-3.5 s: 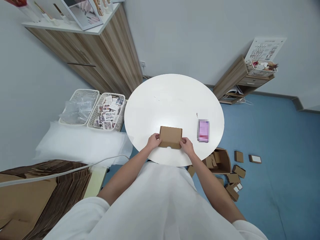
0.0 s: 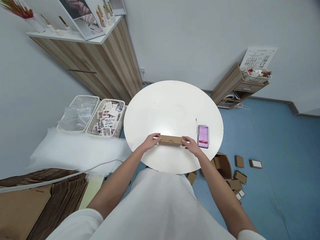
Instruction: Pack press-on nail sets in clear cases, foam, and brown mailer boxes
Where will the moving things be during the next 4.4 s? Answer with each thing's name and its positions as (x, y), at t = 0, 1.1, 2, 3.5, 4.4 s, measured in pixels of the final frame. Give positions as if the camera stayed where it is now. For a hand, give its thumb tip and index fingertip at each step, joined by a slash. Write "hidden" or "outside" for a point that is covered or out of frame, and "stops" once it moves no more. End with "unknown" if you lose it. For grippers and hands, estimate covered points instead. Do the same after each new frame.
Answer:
brown cardboard mailer box: (170, 140) (167, 143) (167, 144) (264, 184) hidden
left hand: (161, 139)/(161, 135) (159, 147)/(157, 140) (158, 146)/(157, 139) (257, 177)/(254, 166) (226, 166)/(224, 159)
right hand: (183, 141)/(182, 137) (175, 150)/(178, 144) (177, 149)/(180, 147) (266, 199)/(272, 199) (240, 177)/(235, 173)

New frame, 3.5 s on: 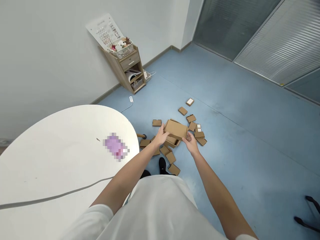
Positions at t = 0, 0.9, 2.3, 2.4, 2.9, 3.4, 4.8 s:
left hand: (168, 132)/(164, 124) (136, 160)/(135, 153) outside outside outside outside outside
right hand: (183, 138)/(188, 131) (156, 150)/(156, 147) outside outside outside outside outside

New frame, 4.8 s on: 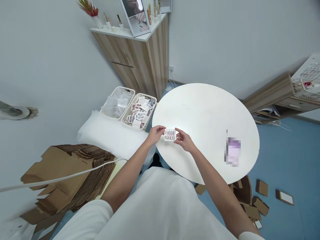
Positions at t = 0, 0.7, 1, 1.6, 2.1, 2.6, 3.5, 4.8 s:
white card of press-on nails: (170, 135) (164, 126) (165, 123) (166, 122) (165, 121) (165, 122) (164, 121) (164, 120)
left hand: (165, 130)/(165, 129) (160, 127)/(160, 127) (161, 130)/(162, 127) (160, 121)/(164, 116) (159, 125)/(161, 120) (160, 125)/(161, 119) (159, 123)/(161, 118) (147, 140)/(145, 135)
right hand: (174, 142)/(175, 129) (169, 125)/(170, 123) (169, 125)/(169, 121) (168, 128)/(174, 126) (168, 125)/(174, 120) (170, 128)/(172, 121) (166, 125)/(168, 119) (166, 144)/(164, 137)

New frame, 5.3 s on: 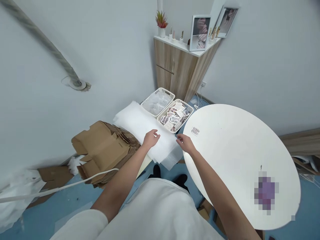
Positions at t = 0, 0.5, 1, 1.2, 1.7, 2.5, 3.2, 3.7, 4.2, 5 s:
clear hinged plastic case: hidden hidden (163, 104) (163, 104) (164, 103) (187, 150) (238, 176) (248, 174) (241, 177) (237, 176)
left hand: (160, 135)/(158, 130) (157, 122)/(155, 117) (159, 105)/(159, 100) (160, 105)/(159, 101) (158, 105)/(158, 100) (185, 148)/(186, 147) (237, 171)/(234, 171) (249, 176)/(244, 173) (240, 174)/(237, 172) (232, 184)/(236, 168)
right hand: (178, 140)/(176, 136) (168, 123)/(168, 117) (166, 107)/(168, 102) (165, 108)/(168, 102) (166, 105)/(171, 99) (192, 155)/(197, 149) (248, 184)/(242, 178) (245, 179)/(244, 175) (249, 184)/(246, 177) (244, 185)/(248, 173)

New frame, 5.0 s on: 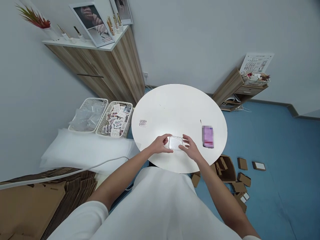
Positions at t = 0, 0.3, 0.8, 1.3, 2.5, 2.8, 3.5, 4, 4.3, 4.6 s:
clear hinged plastic case: (175, 143) (178, 143) (180, 142) (180, 142) (177, 136) (178, 137) (179, 137) (180, 137) (179, 142) (178, 142)
left hand: (172, 152)/(173, 137) (175, 152)/(176, 137) (178, 152)/(179, 136) (179, 150)/(179, 136) (177, 146)/(176, 130) (178, 146)/(178, 131) (173, 140)/(173, 132) (173, 143)/(174, 140) (173, 147)/(174, 144) (173, 148)/(172, 145)
right hand: (180, 146)/(183, 135) (183, 155)/(181, 139) (185, 152)/(182, 140) (185, 150)/(180, 139) (180, 145)/(179, 129) (179, 144)/(178, 130) (180, 145)/(179, 130) (187, 135)/(184, 134) (185, 139)/(185, 136) (184, 139)/(184, 138)

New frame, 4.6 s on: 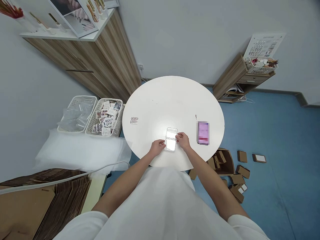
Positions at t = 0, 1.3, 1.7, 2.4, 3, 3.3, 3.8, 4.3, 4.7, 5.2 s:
white card of press-on nails: (134, 120) (134, 120) (134, 120) (134, 121) (136, 122) (135, 122) (145, 129) (169, 148) (170, 142) (170, 141)
left hand: (165, 146)/(165, 142) (164, 148)/(165, 142) (153, 145)/(155, 141) (130, 124)/(131, 117) (129, 123)/(132, 118) (130, 126)/(132, 118) (140, 134)/(142, 123) (164, 153)/(167, 143) (165, 147)/(168, 138) (165, 147)/(168, 137)
right hand: (177, 136)/(177, 135) (176, 152)/(177, 143) (176, 151)/(179, 143) (141, 127)/(141, 120) (139, 126)/(140, 119) (139, 126)/(139, 119) (149, 134)/(150, 123) (173, 154)/(174, 144) (174, 148)/(175, 139) (173, 147)/(174, 138)

